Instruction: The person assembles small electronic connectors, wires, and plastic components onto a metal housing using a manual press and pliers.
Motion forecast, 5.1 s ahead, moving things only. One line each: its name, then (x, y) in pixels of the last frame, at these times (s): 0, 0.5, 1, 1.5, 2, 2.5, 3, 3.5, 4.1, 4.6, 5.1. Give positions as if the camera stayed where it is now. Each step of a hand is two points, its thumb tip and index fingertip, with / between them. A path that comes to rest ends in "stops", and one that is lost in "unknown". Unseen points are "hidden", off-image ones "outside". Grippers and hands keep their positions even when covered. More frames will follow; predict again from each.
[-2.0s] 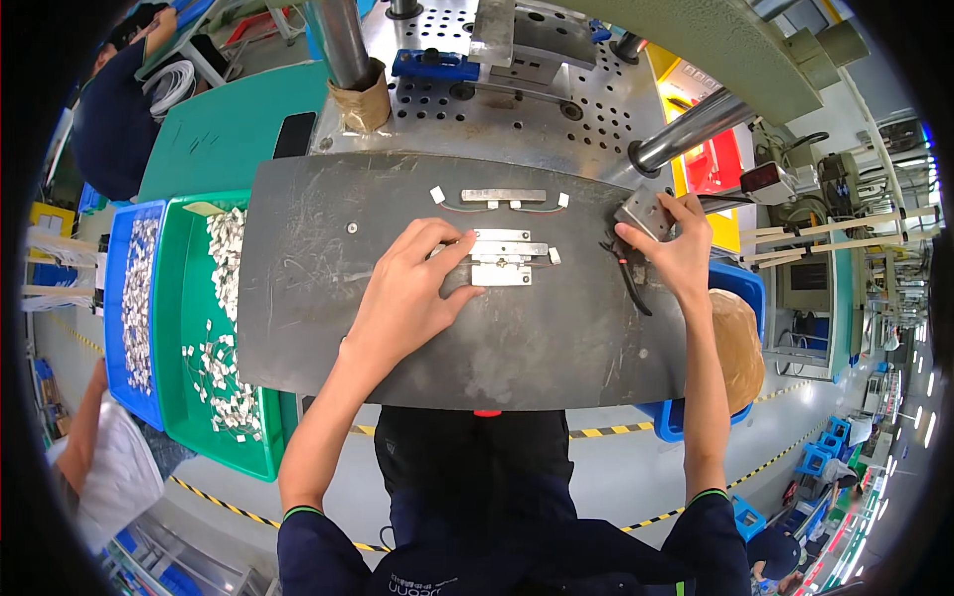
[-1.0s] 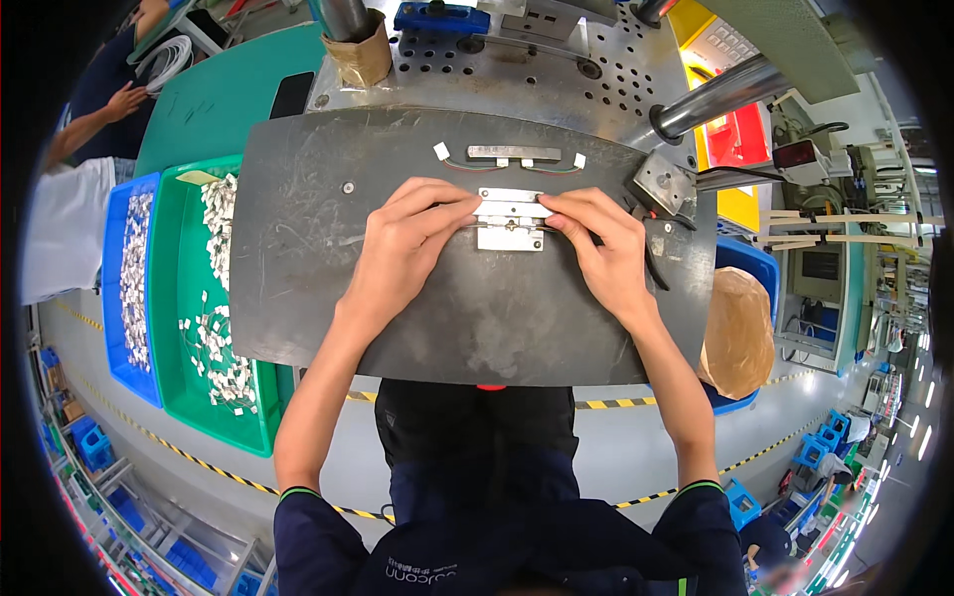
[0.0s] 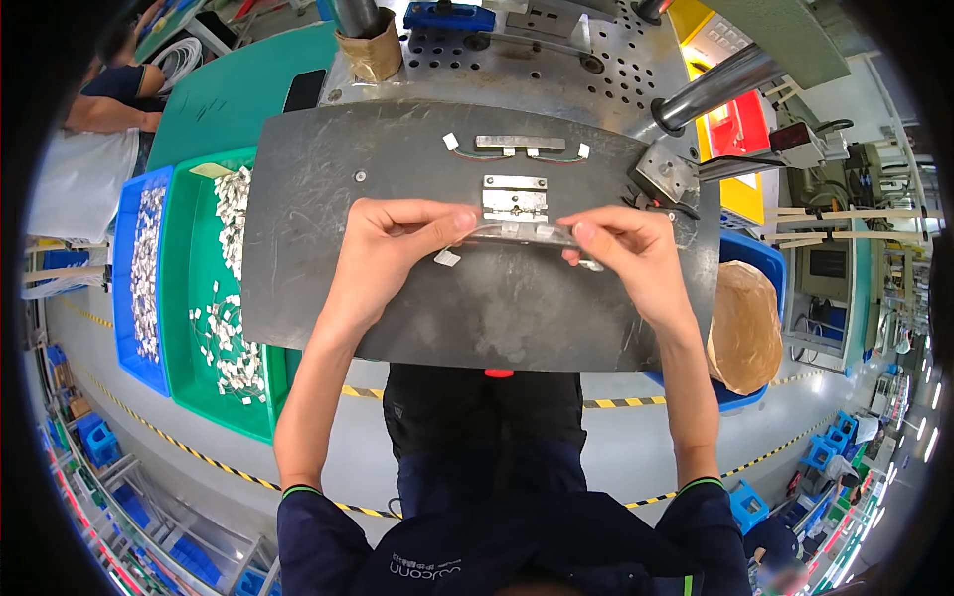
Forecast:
square steel upper die block: (663, 173) (663, 173) (663, 173) (663, 173) (663, 173) (663, 173) (663, 173) (663, 173) (654, 170) (615, 251) (578, 303)
narrow steel holder bar: (519, 232) (511, 289) stops
narrow steel holder bar: (520, 143) (520, 143) (532, 154) (525, 189) (517, 194) stops
black and red pliers: (656, 209) (656, 209) (656, 209) (656, 209) (656, 209) (656, 209) (656, 209) (656, 209) (777, 318) (714, 327) (732, 310)
short wire with white connectors: (470, 238) (468, 301) stops
short wire with white connectors: (571, 246) (553, 301) stops
short wire with white connectors: (475, 156) (475, 156) (507, 161) (481, 207) (481, 208) (465, 203) stops
short wire with white connectors: (562, 159) (562, 159) (562, 167) (561, 208) (554, 211) (559, 205) stops
left hand: (467, 226)/(471, 215) (477, 246)/(481, 221) (500, 165)/(513, 144) (492, 213)/(505, 187) (488, 221)/(505, 197) (483, 203)/(507, 178) (496, 201)/(497, 182) (555, 193)/(559, 158) (641, 201)/(617, 156) (618, 259)/(612, 227) (584, 318)/(549, 277)
right hand: (573, 235)/(555, 226) (561, 237)/(560, 213) (580, 165)/(566, 147) (548, 219)/(541, 193) (547, 221)/(535, 200) (550, 209)/(539, 173) (516, 203)/(521, 190) (639, 240)/(685, 188) (710, 299)/(680, 322) (630, 326)/(616, 370) (677, 314)/(668, 337)

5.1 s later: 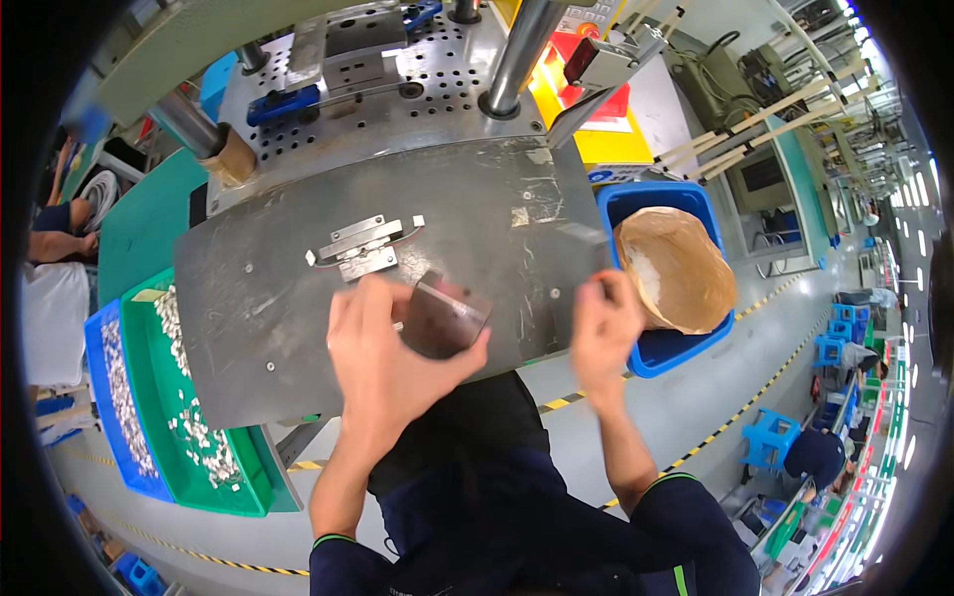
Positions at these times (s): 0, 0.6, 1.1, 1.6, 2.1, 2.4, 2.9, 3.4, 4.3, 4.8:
square steel upper die block: (444, 316) (423, 371) (427, 373) (385, 238) (395, 241) (398, 225) (389, 53) (390, 48) hidden hidden
grooved steel lower die: (364, 249) (364, 249) (364, 249) (380, 246) (395, 244) (403, 243) (394, 76) (393, 73) hidden hidden
black and red pliers: (604, 265) (605, 234) (518, 221) stops
left hand: (466, 327)/(408, 302) (423, 397)/(414, 348) (420, 404)/(405, 361) (379, 276)/(362, 213) (385, 281)/(367, 216) (381, 263)/(367, 204) (379, 64)/(366, 22) (377, 214)/(381, 209) (360, 274)/(364, 263) (326, 422)/(324, 426)
right hand: (580, 289)/(582, 314) (601, 248)/(604, 246) (460, 403)/(428, 371) (415, 271)/(391, 238) (416, 277)/(390, 209) (422, 260)/(404, 194) (393, 58)/(413, 15) (394, 60)/(409, 28) (417, 115)/(390, 99) (546, 367)/(547, 378)

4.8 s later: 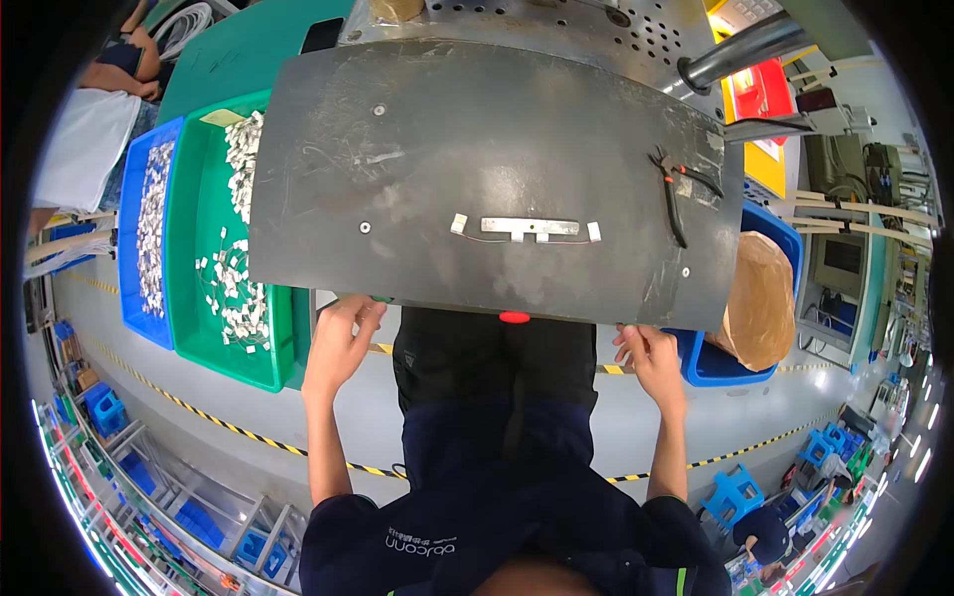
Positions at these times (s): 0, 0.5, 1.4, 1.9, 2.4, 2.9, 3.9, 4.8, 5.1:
short wire with white connectors: (483, 240) (483, 240) (494, 275) hidden hidden hidden hidden hidden hidden
short wire with white connectors: (572, 243) (572, 243) (559, 258) hidden hidden hidden hidden hidden hidden
left hand: (382, 308)/(375, 311) (423, 314)/(422, 310) (508, 286)/(503, 274) (169, 290)/(170, 278) (240, 253)/(233, 264) (204, 258)/(213, 253) (467, 248)/(466, 229) (509, 237)/(504, 219) (510, 243)/(503, 222)
right hand: (621, 328)/(615, 340) (592, 337)/(594, 354) (547, 270)/(546, 270) (515, 244)/(512, 239) (504, 245)/(499, 240) (495, 249)/(491, 245) (471, 221)/(464, 182) (543, 247)/(554, 230) (545, 248)/(560, 242)

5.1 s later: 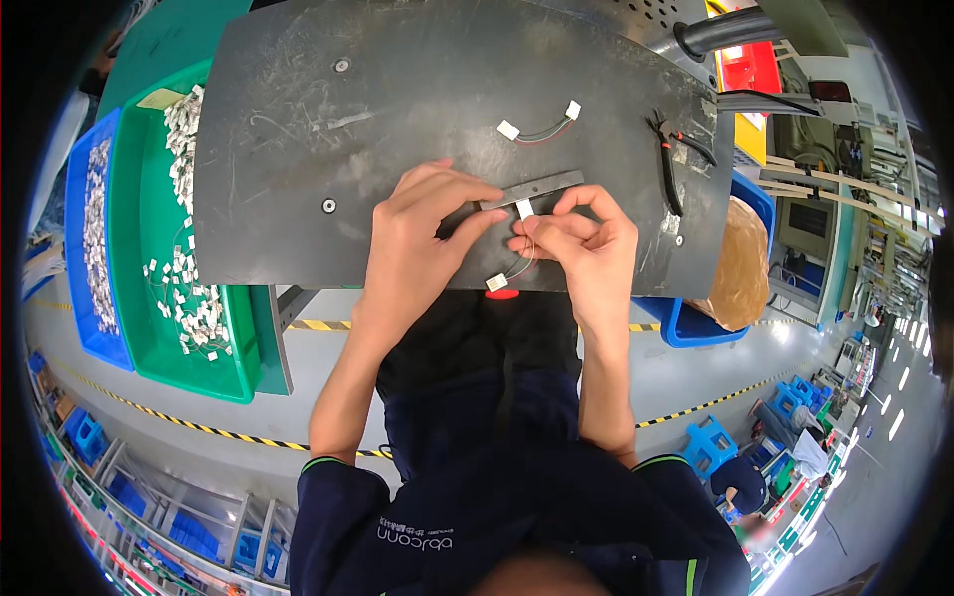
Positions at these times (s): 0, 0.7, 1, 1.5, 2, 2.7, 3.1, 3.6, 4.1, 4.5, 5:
narrow steel holder bar: (532, 188) (503, 206) (518, 189) (527, 184) (525, 186) (528, 194) (525, 146) (549, 67) (551, 64) (544, 47) (538, 48)
short wire with white connectors: (525, 259) (520, 249) (531, 244) (528, 233) (526, 232) (502, 244) (492, 204) (503, 109) (530, 75) (522, 59) (519, 58)
short wire with white connectors: (543, 134) (542, 138) (595, 174) (566, 189) (557, 188) (559, 230) (566, 175) (572, 114) (566, 94) (560, 71) (556, 72)
left hand: (496, 215)/(489, 192) (501, 218)/(495, 193) (506, 213)/(495, 192) (502, 203)/(493, 186) (498, 201)/(493, 188) (502, 205)/(503, 188) (515, 151)/(509, 136) (532, 79)/(526, 61) (524, 80)/(513, 72) (513, 69)/(509, 59) (511, 64)/(507, 56)
right hand: (535, 219)/(551, 212) (516, 141)/(535, 120) (597, 141)/(593, 125) (575, 202)/(575, 190) (565, 197)/(566, 188) (631, 143)/(633, 118) (539, 164)/(535, 148) (579, 89)/(588, 65) (554, 90)/(569, 82) (554, 73)/(559, 63) (550, 73)/(559, 66)

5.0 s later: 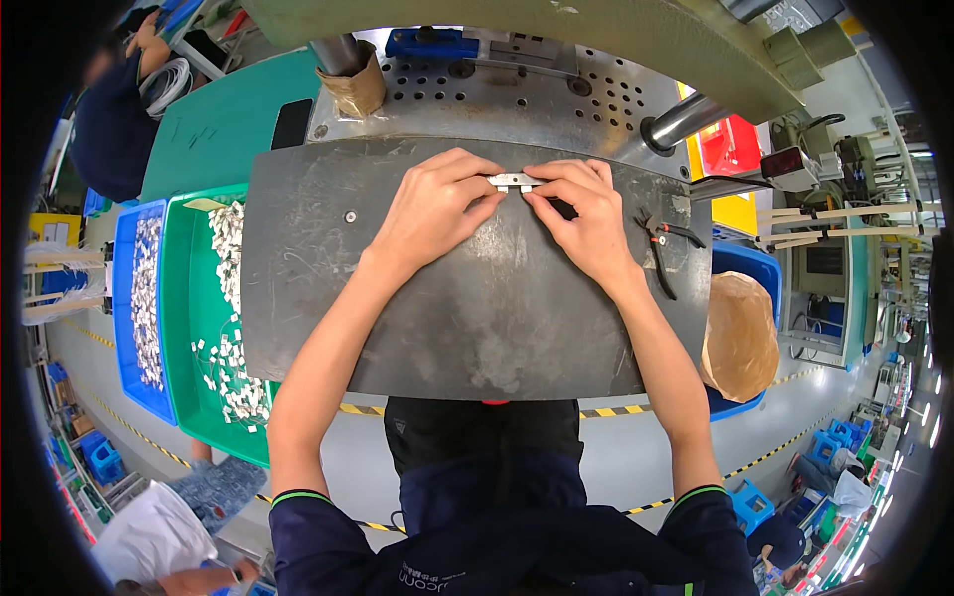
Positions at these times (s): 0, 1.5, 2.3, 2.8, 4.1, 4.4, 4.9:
square steel upper die block: hidden hidden hidden hidden (543, 283) (603, 239) (634, 189)
grooved steel lower die: hidden hidden hidden hidden (533, 298) (524, 264) (511, 235)
short wire with white connectors: (501, 189) (488, 201) (502, 189) (500, 185) (470, 185) stops
left hand: (494, 196)/(490, 189) (497, 201)/(498, 189) (498, 198)/(495, 187) (494, 192)/(489, 185) (488, 309)/(506, 261) (477, 297)/(489, 249) (480, 256)/(480, 215)
right hand: (530, 198)/(537, 191) (540, 204)/(542, 194) (533, 199)/(539, 190) (529, 186)/(544, 162) (519, 317)/(536, 251) (572, 262)/(603, 206) (595, 209)/(613, 168)

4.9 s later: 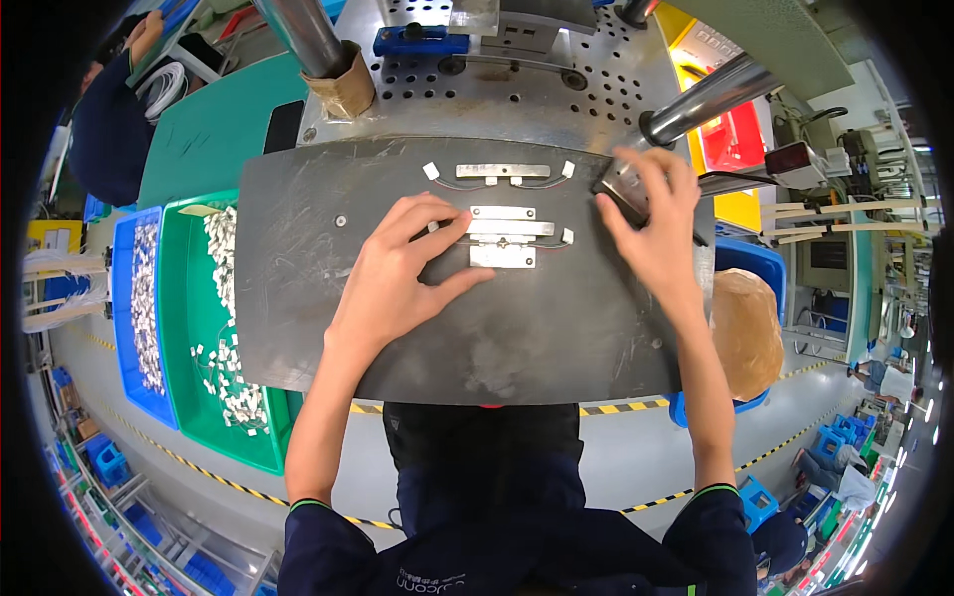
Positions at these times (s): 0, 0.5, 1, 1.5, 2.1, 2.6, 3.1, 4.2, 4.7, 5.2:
square steel upper die block: (626, 189) (629, 186) (629, 186) (629, 186) (629, 186) (629, 186) (629, 186) (629, 186) (611, 186) (608, 275)
narrow steel holder bar: (502, 170) (502, 170) (502, 170) (502, 170) (505, 218) (498, 232) stops
narrow steel holder bar: (508, 228) (515, 220) (506, 262) (494, 309) (494, 309) (494, 309) (494, 309) (494, 309) (494, 309) hidden
black and red pliers: (698, 240) (698, 240) (698, 240) (698, 240) (698, 240) (698, 240) (698, 240) (698, 240) (719, 299) (645, 334)
short wire with white connectors: (450, 238) (479, 231) (470, 273) (448, 323) stops
short wire with white connectors: (549, 244) (554, 230) (544, 275) (539, 322) (539, 322) (539, 322) (539, 322) (539, 322) (539, 322) hidden
short wire with white connectors: (458, 188) (458, 188) (458, 188) (458, 188) (463, 237) (457, 246) (446, 241) stops
short wire with white connectors: (546, 185) (546, 185) (546, 185) (546, 185) (544, 240) (540, 247) (551, 237) hidden hidden hidden
left hand: (469, 261)/(467, 220) (459, 229)/(469, 202) (451, 269)/(460, 249) (461, 225)/(459, 210) (472, 233)/(485, 207) (465, 251)/(483, 231) (460, 245)/(488, 211) (560, 217)/(578, 178) (605, 215)/(588, 162) (618, 313)/(599, 264)
right hand: (588, 210)/(605, 167) (554, 221)/(547, 198) (559, 264)/(549, 248) (551, 223)/(542, 204) (543, 235)/(530, 213) (535, 259)/(522, 239) (535, 246)/(520, 212) (643, 263)/(675, 222) (706, 310)/(674, 334) (611, 347)/(600, 360)

